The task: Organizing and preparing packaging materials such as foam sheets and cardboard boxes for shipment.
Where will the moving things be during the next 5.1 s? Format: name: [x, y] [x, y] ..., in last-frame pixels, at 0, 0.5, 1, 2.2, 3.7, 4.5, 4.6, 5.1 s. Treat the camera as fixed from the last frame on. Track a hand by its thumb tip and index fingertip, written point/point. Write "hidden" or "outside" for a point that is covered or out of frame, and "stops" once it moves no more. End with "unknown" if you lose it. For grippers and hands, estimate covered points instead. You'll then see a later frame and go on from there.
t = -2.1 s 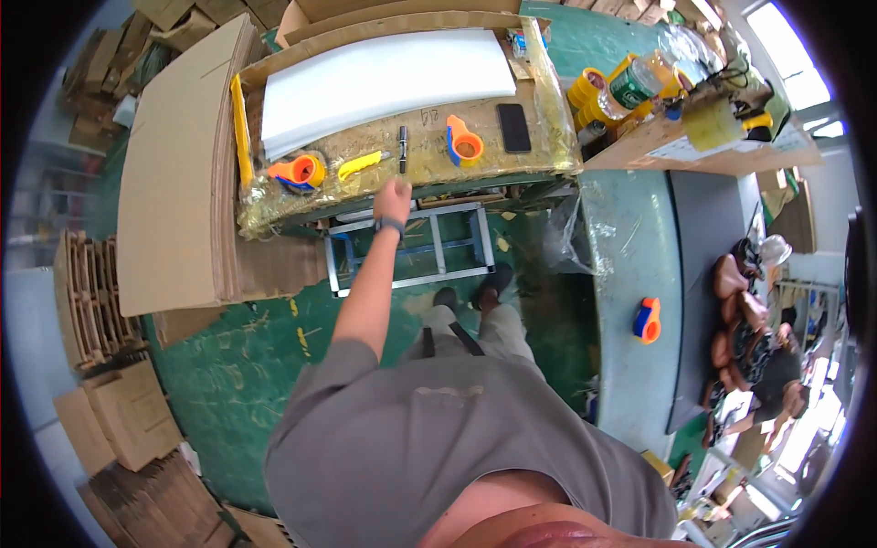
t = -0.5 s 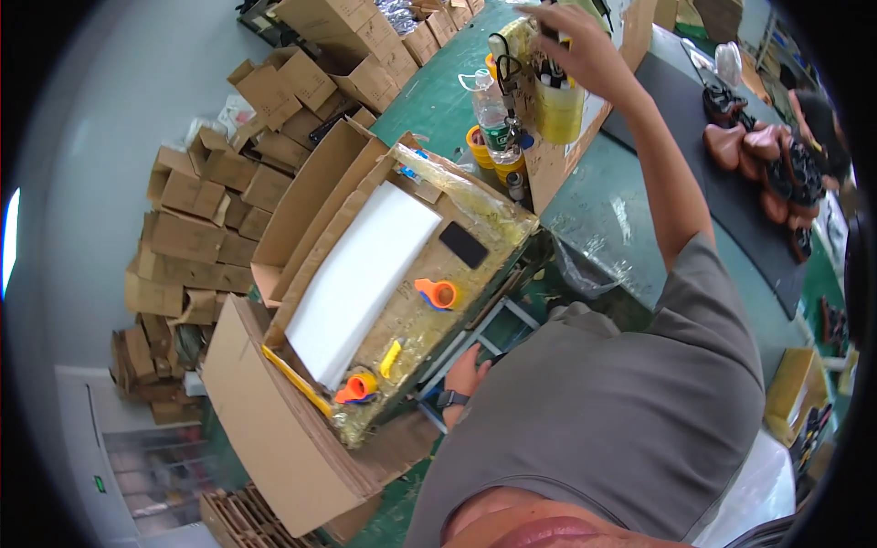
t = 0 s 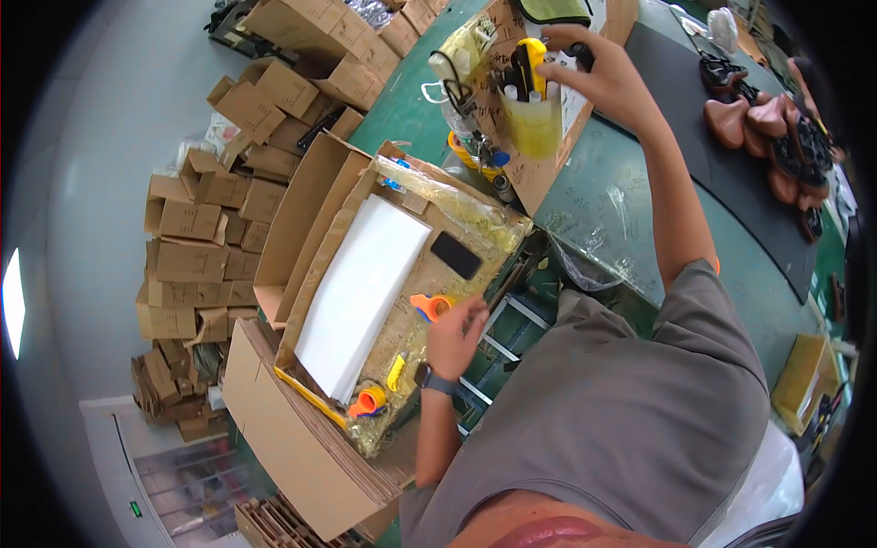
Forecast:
black marker pen: [578, 55] [567, 50] [574, 13] [538, 33] [569, 27] [570, 16] [564, 16] hidden
yellow and black handled tool: [532, 63] [524, 74] [527, 84] [534, 87] [534, 87] [518, 81] [522, 89] [520, 96]
left hand: [487, 315]/[481, 296] [536, 75]/[512, 31] [530, 77]/[498, 45] [526, 106]/[485, 84] [503, 95]/[477, 85] [521, 91]/[501, 75] [520, 96]/[505, 81] [501, 109]/[483, 93]
right hand: [552, 68]/[547, 34] [547, 70]/[529, 50] [550, 45]/[530, 24] [528, 56]/[520, 42] [552, 46]/[535, 28] outside outside [541, 98]/[515, 78]

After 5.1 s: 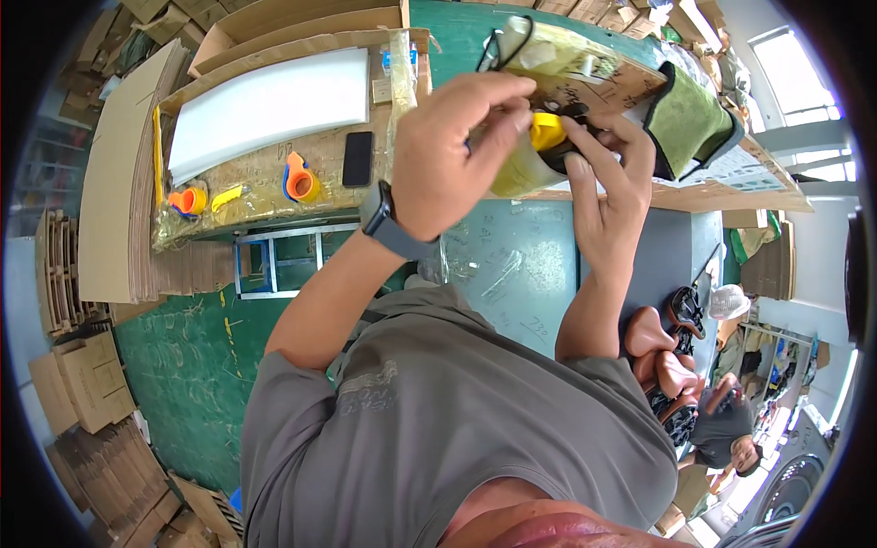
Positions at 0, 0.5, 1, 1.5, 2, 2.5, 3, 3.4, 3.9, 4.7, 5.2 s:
yellow utility knife: [226, 197] [226, 197] [228, 193] [233, 220] hidden hidden hidden hidden hidden hidden hidden
orange and blue tape dispenser: [188, 201] [188, 201] [188, 201] [188, 201] [201, 192] [255, 170] stops
left hand: [525, 125]/[531, 97] [335, 288]/[332, 270] [214, 206]/[209, 195] [231, 212]/[231, 201] [231, 245]/[228, 236] [203, 261]/[198, 261] [260, 269]/[260, 267] [273, 287]/[274, 281] [299, 329]/[296, 324] [248, 317]/[243, 310] [219, 377]/[221, 379]
right hand: [564, 162]/[571, 125] [427, 261]/[427, 223] [281, 263]/[282, 231] [202, 240]/[202, 228] [201, 209]/[202, 199] [245, 201]/[240, 185] [376, 365]/[387, 369] [373, 394]/[381, 392] [400, 444]/[397, 446] [403, 415]/[404, 422] [285, 338]/[290, 336]

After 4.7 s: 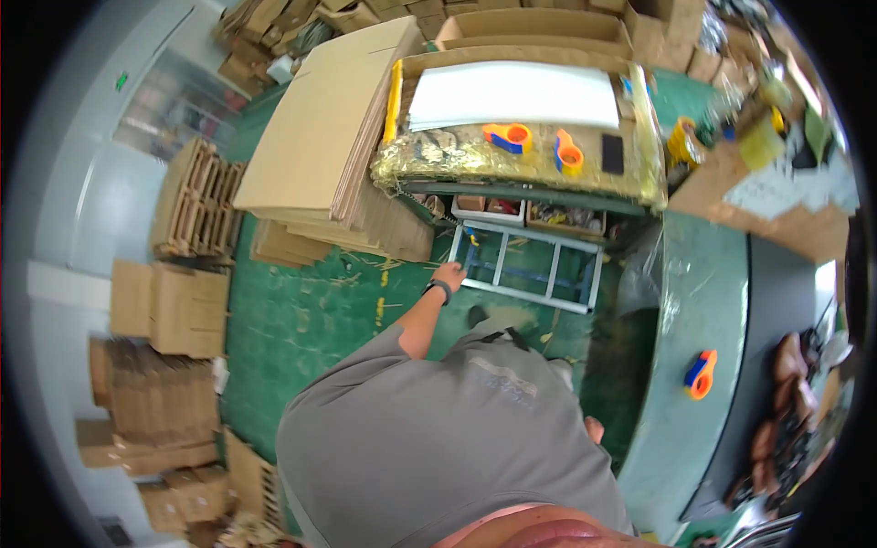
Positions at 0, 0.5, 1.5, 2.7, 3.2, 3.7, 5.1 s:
bundle of flattened cardboard boxes: [274, 251] [274, 251] [274, 251] [276, 178] [270, 179] [266, 180] [280, 179]
left hand: [467, 272]/[459, 266] [376, 342]/[375, 345] [273, 330]/[278, 333] [208, 266]/[211, 266] [218, 208]/[222, 207] [226, 186]/[230, 184] [288, 118]/[289, 117]
right hand: [583, 416]/[583, 424] [501, 304]/[508, 302] [324, 168]/[343, 169] [245, 222]/[258, 211] [238, 214]/[246, 209] [242, 220]/[251, 226] [249, 242]/[245, 245]

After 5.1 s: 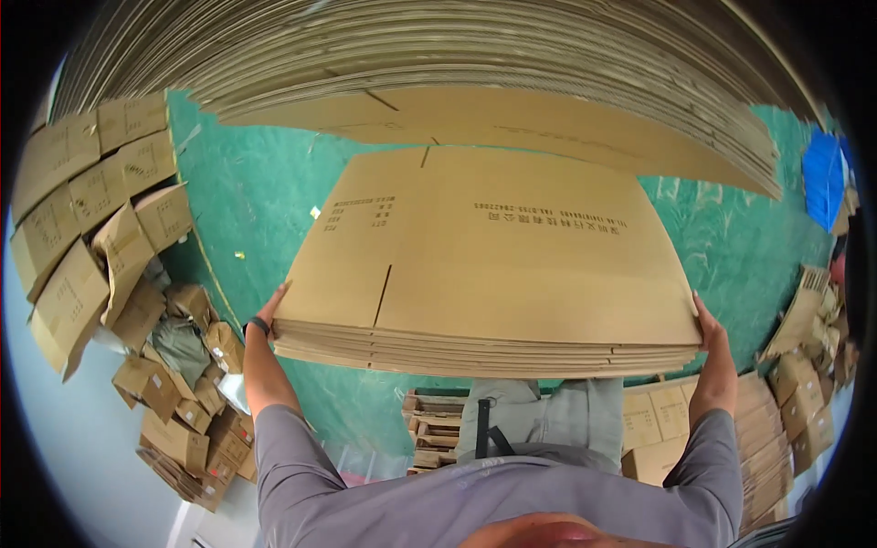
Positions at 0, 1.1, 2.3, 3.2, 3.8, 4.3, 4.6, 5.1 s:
bundle of flattened cardboard boxes: [486, 260] [735, 466] hidden hidden hidden hidden hidden hidden
bundle of flattened cardboard boxes: [480, 116] [480, 116] [480, 116] [480, 116] [509, 79] [461, 172] [434, 204] [462, 184]
left hand: [285, 287]/[288, 297] [836, 339]/[837, 302] unknown
right hand: [695, 294]/[680, 318] [713, 531]/[715, 515] unknown

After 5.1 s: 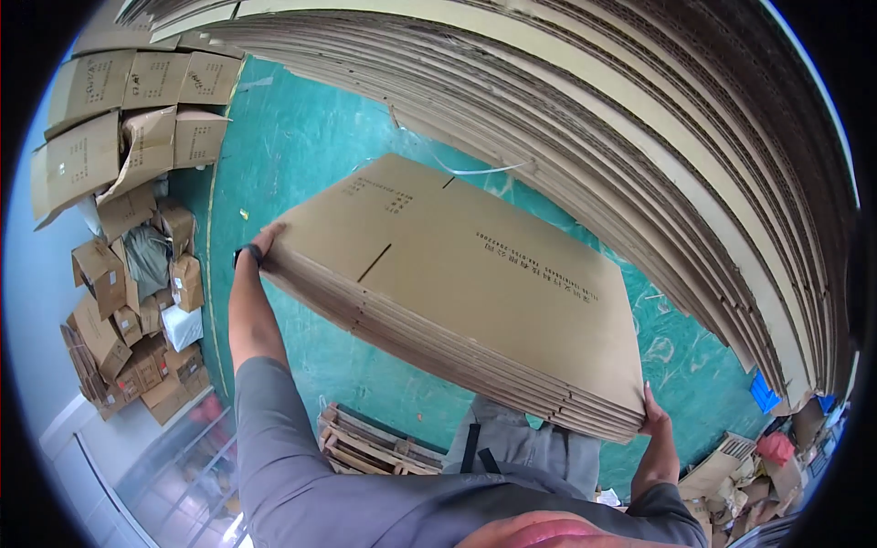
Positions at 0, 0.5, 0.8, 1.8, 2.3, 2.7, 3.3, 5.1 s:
bundle of flattened cardboard boxes: [459, 288] [509, 336] [621, 482] hidden hidden hidden hidden hidden
left hand: [284, 224]/[277, 230] [269, 275]/[275, 252] [516, 311]/[490, 287] unknown
right hand: [653, 381]/[621, 401] [659, 440]/[651, 442] outside outside unknown

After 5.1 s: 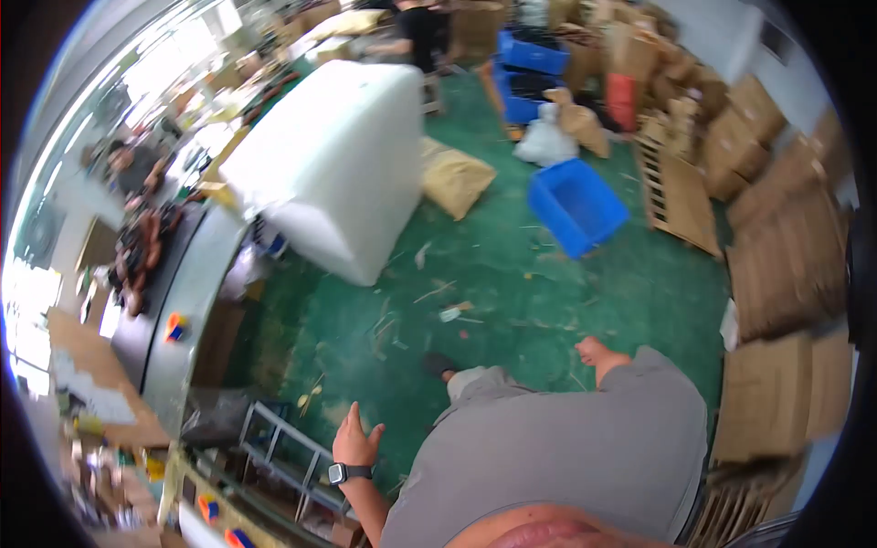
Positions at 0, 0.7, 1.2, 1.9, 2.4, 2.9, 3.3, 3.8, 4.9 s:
left hand: [381, 428]/[353, 403] [300, 466]/[286, 476] [207, 460]/[195, 465] [201, 470]/[207, 488] outside outside [303, 504]/[325, 517] [295, 523]/[313, 514] outside/[296, 541]
right hand: [570, 346]/[572, 346] [303, 313]/[306, 312] [293, 344]/[300, 342] [200, 359]/[204, 359] [219, 400]/[224, 399] [217, 422]/[215, 418] [234, 426]/[239, 424] [194, 446]/[204, 442] [180, 461]/[191, 460]

